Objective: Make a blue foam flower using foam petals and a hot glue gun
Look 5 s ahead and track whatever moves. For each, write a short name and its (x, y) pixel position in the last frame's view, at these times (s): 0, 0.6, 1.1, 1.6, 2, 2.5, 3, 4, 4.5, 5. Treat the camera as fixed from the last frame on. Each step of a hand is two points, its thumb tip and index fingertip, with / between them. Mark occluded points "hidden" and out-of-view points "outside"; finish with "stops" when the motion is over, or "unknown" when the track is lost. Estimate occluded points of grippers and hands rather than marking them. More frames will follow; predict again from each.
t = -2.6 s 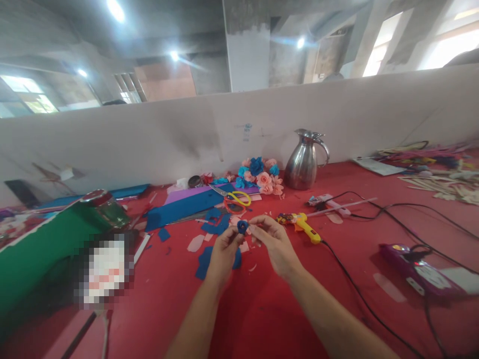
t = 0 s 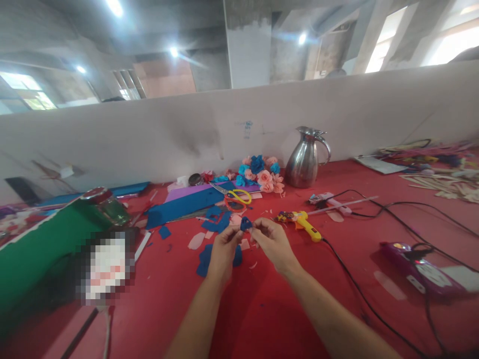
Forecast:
blue foam flower on a stem: (245, 224) (235, 221) (237, 219) (235, 221) (235, 223) (238, 229) (240, 227) (233, 228) (233, 231) (231, 235)
left hand: (244, 232)/(247, 228) (242, 231)/(238, 232) (241, 231)/(239, 232) (242, 232)/(240, 232) (242, 233)/(241, 233) (230, 228)/(236, 228) (232, 229)/(232, 225) (232, 234)/(235, 231) (230, 227)/(232, 230) (229, 228)/(229, 233)
right hand: (250, 230)/(252, 233) (242, 238)/(240, 235) (244, 238)/(241, 240) (240, 237)/(239, 237) (239, 237)/(237, 236) (240, 238)/(239, 239) (240, 237)/(241, 238) (241, 237)/(239, 239) (240, 238)/(236, 243) (238, 240)/(234, 245)

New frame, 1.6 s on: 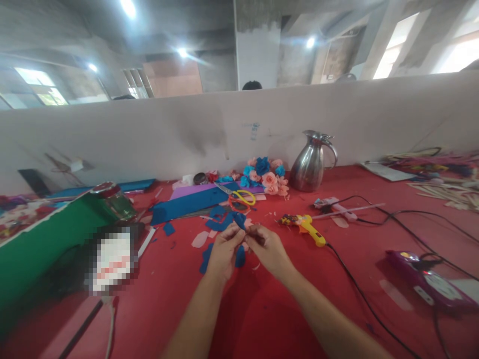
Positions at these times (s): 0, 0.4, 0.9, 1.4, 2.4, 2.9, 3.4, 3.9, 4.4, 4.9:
blue foam flower on a stem: (240, 221) (241, 223) (244, 229) (245, 227) (238, 228) (238, 231) (236, 234) (237, 232) (241, 228) (240, 228)
left hand: (247, 232)/(244, 233) (247, 233)/(246, 234) (236, 228)/(242, 228) (238, 229)/(238, 224) (237, 234)/(240, 231) (236, 227)/(238, 230) (234, 227)/(234, 233) (235, 225)/(235, 229) (230, 226)/(233, 227) (232, 227)/(234, 221)

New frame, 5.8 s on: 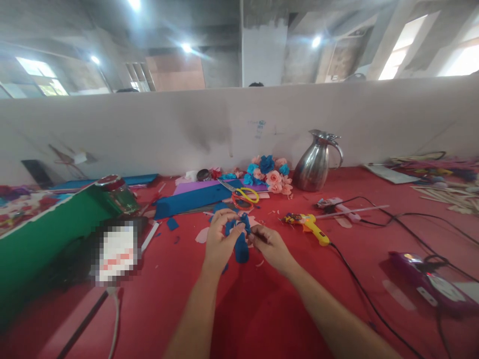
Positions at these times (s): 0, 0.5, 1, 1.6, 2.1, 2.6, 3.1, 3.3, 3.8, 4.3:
blue foam flower on a stem: (245, 223) (245, 224) (245, 223) (244, 224) (244, 225) (247, 222) (247, 221) (247, 220) (253, 217) (248, 222)
left hand: (241, 223)/(240, 221) (243, 226)/(241, 225) (243, 225)/(240, 219) (241, 224)/(239, 223) (242, 225)/(241, 227) (246, 226)/(245, 225) (240, 231)/(249, 231) (240, 230)/(248, 228) (246, 230)/(249, 228) (249, 225)/(253, 225)
right hand: (248, 235)/(250, 242) (246, 236)/(249, 244) (246, 237)/(249, 244) (248, 237)/(250, 244) (249, 238)/(248, 242) (255, 233)/(251, 238) (255, 233)/(251, 240) (253, 234)/(251, 241) (257, 229)/(255, 234) (260, 230)/(254, 228)

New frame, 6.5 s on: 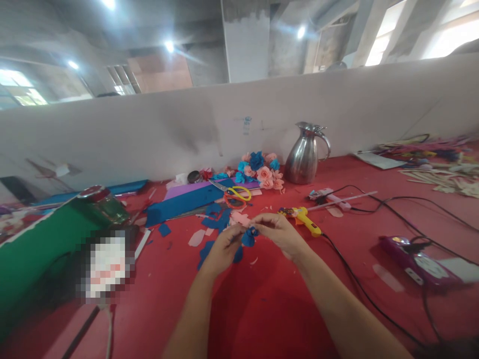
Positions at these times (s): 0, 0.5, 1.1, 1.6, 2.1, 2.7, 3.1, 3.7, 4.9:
blue foam flower on a stem: (250, 235) (251, 236) (245, 228) (244, 223) (247, 225) (247, 228) (248, 227) (241, 224) (240, 224)
left hand: (244, 238)/(250, 241) (246, 237)/(250, 243) (245, 230)/(250, 226) (242, 228)/(246, 225) (239, 228)/(245, 229) (239, 230)/(246, 226) (241, 230)/(247, 230) (243, 231)/(243, 225) (242, 229)/(242, 223)
right hand: (250, 227)/(249, 229) (249, 223)/(250, 228) (251, 223)/(253, 230) (258, 217)/(259, 221) (254, 219)/(252, 221) (255, 228)/(252, 229) (253, 222)/(255, 229) (247, 227)/(249, 220) (259, 215)/(260, 220)

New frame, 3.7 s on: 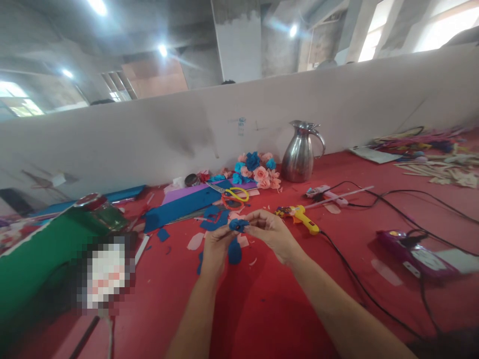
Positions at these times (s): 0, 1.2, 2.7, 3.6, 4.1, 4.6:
left hand: (240, 232)/(240, 226) (240, 231)/(240, 225) (229, 230)/(232, 226) (237, 231)/(235, 230) (242, 231)/(240, 229) (241, 231)/(241, 228)
right hand: (243, 229)/(245, 222) (254, 216)/(256, 221) (253, 222)/(251, 225) (246, 225)/(243, 227) stops

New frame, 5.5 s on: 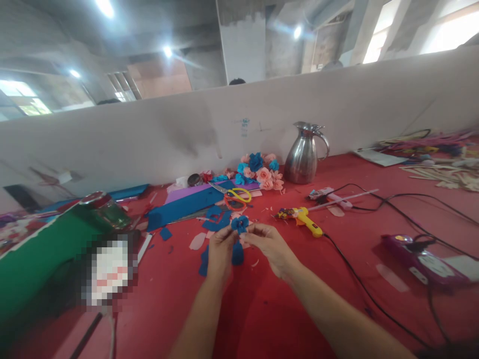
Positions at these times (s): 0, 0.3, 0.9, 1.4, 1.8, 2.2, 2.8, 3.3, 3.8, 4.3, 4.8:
right hand: (240, 235)/(242, 239) (254, 223)/(252, 223) (255, 225)/(253, 229) (251, 231)/(248, 233) (251, 228)/(250, 231) (254, 229)/(252, 230) (251, 229)/(248, 230) (258, 225)/(251, 224) (253, 227)/(251, 226) (257, 224)/(254, 226) (258, 223)/(255, 226)

